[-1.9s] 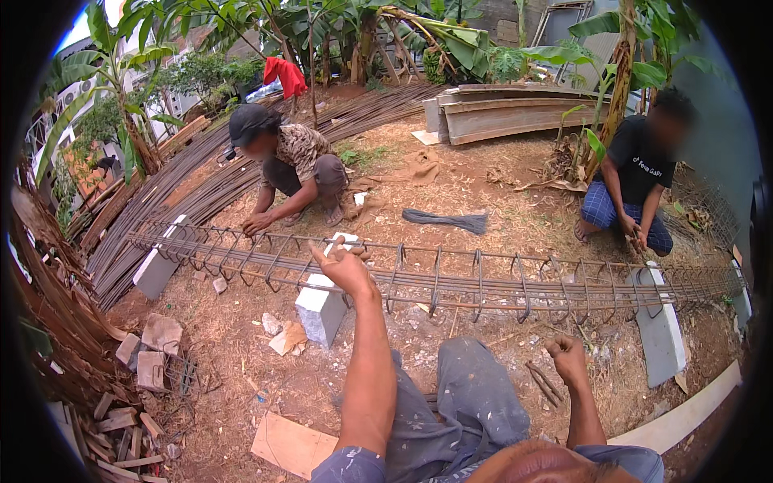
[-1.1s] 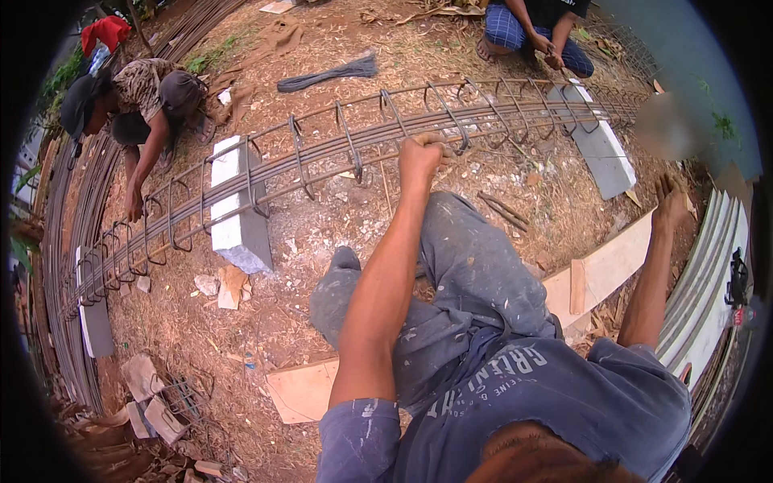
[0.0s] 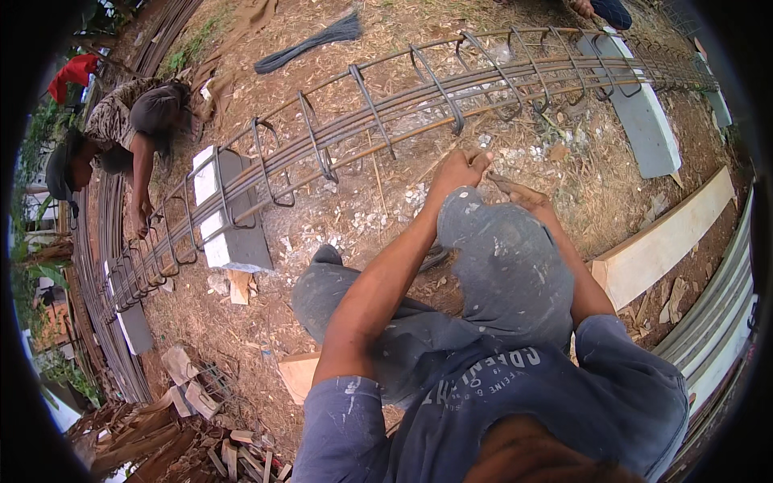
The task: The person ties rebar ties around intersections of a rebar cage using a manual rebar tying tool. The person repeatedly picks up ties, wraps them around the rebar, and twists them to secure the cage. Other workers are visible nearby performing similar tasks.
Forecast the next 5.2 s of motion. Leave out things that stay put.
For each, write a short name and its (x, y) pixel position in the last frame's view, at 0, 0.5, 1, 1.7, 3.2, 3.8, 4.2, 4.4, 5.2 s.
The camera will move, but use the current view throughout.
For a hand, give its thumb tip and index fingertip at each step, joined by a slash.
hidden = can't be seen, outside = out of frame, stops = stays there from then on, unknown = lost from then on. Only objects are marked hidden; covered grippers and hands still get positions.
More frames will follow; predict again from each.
short piece of tie wire: (493, 180) (463, 154) (443, 133) (449, 131) (440, 138) stops
left hand: (486, 160)/(477, 152) (441, 137)/(434, 119) (447, 138)/(442, 115) (451, 136)/(446, 115) (429, 138)/(420, 124) (416, 134)/(413, 134) (420, 131)/(417, 128) (429, 138)/(430, 132) (425, 117)/(419, 122)
right hand: (508, 196)/(498, 186) (464, 163)/(455, 151) (446, 137)/(437, 132) (451, 131)/(444, 133) (445, 136)/(438, 129) (444, 138)/(439, 129) (442, 140)/(439, 134) (441, 141)/(441, 138) (442, 134)/(437, 127)

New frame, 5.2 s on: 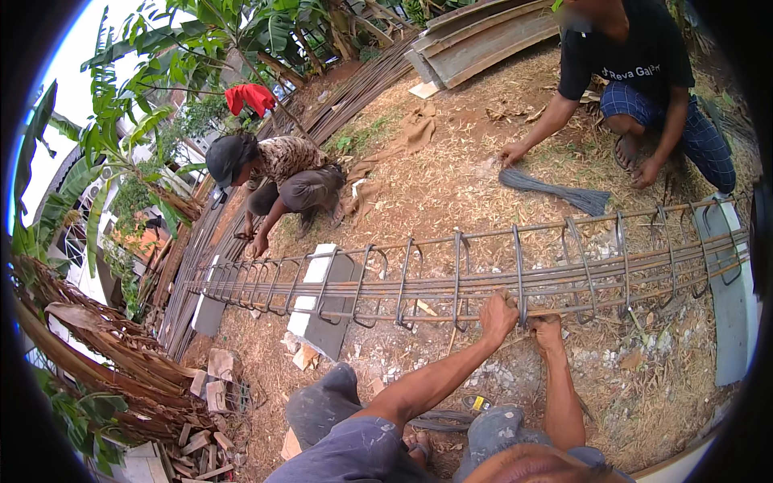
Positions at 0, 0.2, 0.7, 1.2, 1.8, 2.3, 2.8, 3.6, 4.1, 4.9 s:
rusty steel tying pincers: (573, 400) (573, 400) (573, 400) (573, 400) (569, 395) (586, 388) (579, 320) (576, 324) (575, 358) (568, 358)
short piece of tie wire: (524, 324) (524, 325) (527, 323) (526, 315) (524, 319) (528, 316) (534, 314) (538, 316) (535, 319) (528, 320)
left hand: (513, 300)/(508, 303) (511, 318)/(513, 313) (524, 316)/(522, 310) (525, 323)/(524, 317) (522, 324)/(523, 308) (528, 325)/(524, 316) (540, 322)/(532, 314) (541, 319)/(532, 315) (541, 321)/(534, 315) (536, 332)/(532, 312)
right hand: (527, 319)/(525, 312) (528, 320)/(527, 318) (533, 327)/(529, 321) (530, 316)/(530, 315) (562, 364)/(569, 361) (584, 405)/(592, 391) (596, 343)/(581, 311) (580, 339)/(592, 335) (551, 354)/(558, 365) (554, 355)/(557, 370)

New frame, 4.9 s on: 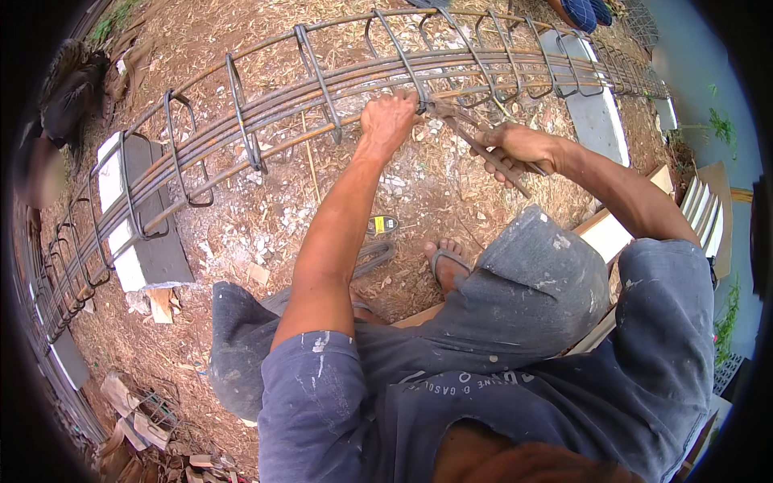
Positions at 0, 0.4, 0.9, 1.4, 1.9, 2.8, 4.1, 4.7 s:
rusty steel tying pincers: (479, 142) (430, 152) (452, 165) (457, 159) (473, 173) (487, 140) (429, 153) (491, 178)
short piece of tie wire: (424, 109) (415, 114) (420, 106) (419, 110) (420, 112) (420, 112) (407, 119) (428, 105)
left hand: (423, 123)/(409, 103) (410, 119)/(396, 103) (405, 120)/(394, 101) (407, 126)/(398, 96) (454, 149)/(470, 136) (461, 130)/(471, 125) (403, 122)/(400, 119) (478, 156)/(485, 140)
right hand: (480, 139)/(481, 154) (424, 169)/(422, 165) (449, 161)/(428, 165) (457, 151)/(434, 155) (462, 155)/(447, 165) (489, 164)/(504, 122) (432, 172)/(436, 162) (492, 147)/(476, 182)

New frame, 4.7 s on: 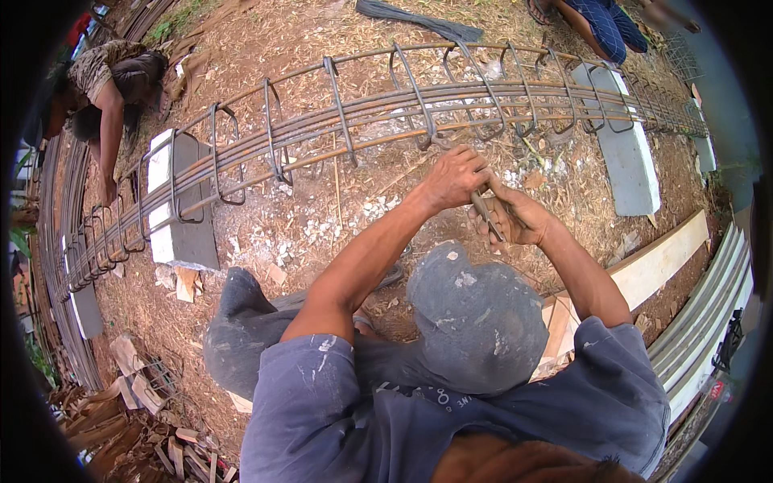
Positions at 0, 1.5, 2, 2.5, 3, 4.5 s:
rusty steel tying pincers: (487, 208) (492, 174) (500, 186) (501, 185) (504, 185) (491, 163)
left hand: (481, 187)/(487, 171) (490, 194)/(508, 181) (491, 182)/(507, 165) (494, 183)/(509, 159) (500, 177)/(505, 160) (492, 184)/(493, 179)
right hand: (489, 177)/(474, 212) (502, 213)/(513, 203) (501, 187)/(491, 198) (500, 187)/(495, 190) (503, 186)/(502, 190) (494, 203)/(501, 192)

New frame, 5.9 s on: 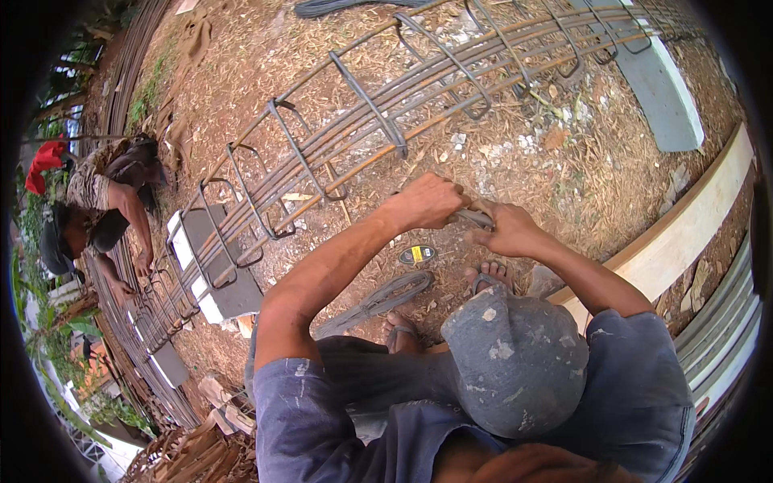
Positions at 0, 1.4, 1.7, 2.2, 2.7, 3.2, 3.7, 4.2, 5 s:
rectangular steel stirrup: (444, 65) (435, 57) (435, 58) (436, 58) (440, 55) (431, 53) (434, 54) (432, 55) (361, 99)
rectangular steel stirrup: (502, 43) (500, 33) (498, 36) (498, 36) (498, 36) (498, 36) (501, 32) (500, 37) (435, 64)
left hand: (451, 220)/(448, 208) (481, 111)/(472, 91) (474, 110)/(466, 87) (475, 114)/(463, 92) (478, 112)/(464, 92) (482, 118)/(463, 92) (478, 117)/(468, 93) (473, 118)/(463, 94) (401, 118)/(372, 139)
right hand: (469, 235)/(475, 212) (539, 70)/(541, 60) (564, 58)/(569, 59) (583, 50)/(585, 47) (611, 42)/(613, 42) (583, 44)/(582, 48) (541, 70)/(548, 67) (528, 75)/(537, 78) (507, 166)/(498, 163)

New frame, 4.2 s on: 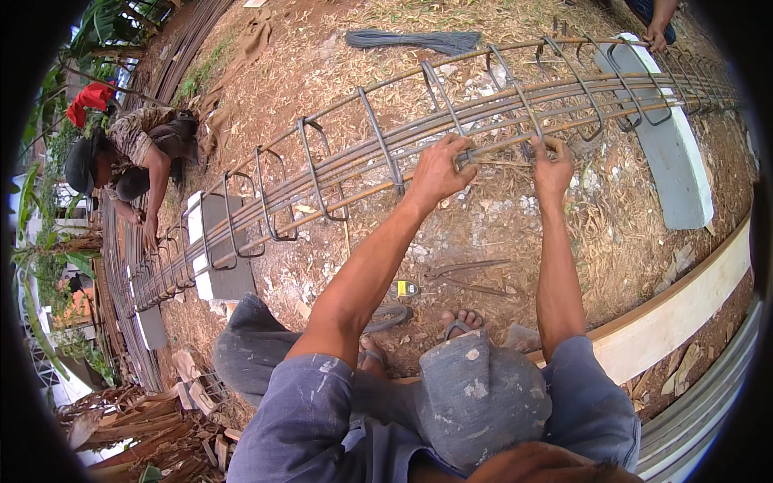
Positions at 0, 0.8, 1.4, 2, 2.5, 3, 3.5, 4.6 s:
rectangular steel stirrup: (446, 106) (376, 135) (380, 136) (378, 132) (380, 137) (378, 140) (378, 140) (446, 110)
rectangular steel stirrup: (516, 97) (445, 116) stops
left hand: (474, 171)/(470, 147) (408, 160)/(380, 173) (421, 188)/(408, 189) (406, 158)/(402, 173) (399, 161)/(387, 162) (441, 173)/(434, 160) (471, 154)/(479, 141) (471, 173)/(463, 135)
right hand: (534, 137)/(544, 141) (498, 222)/(491, 217) (473, 232)/(469, 242) (417, 173)/(409, 178) (435, 211)/(432, 219) (467, 206)/(456, 228) (540, 198)/(536, 191) (475, 162)/(471, 150)

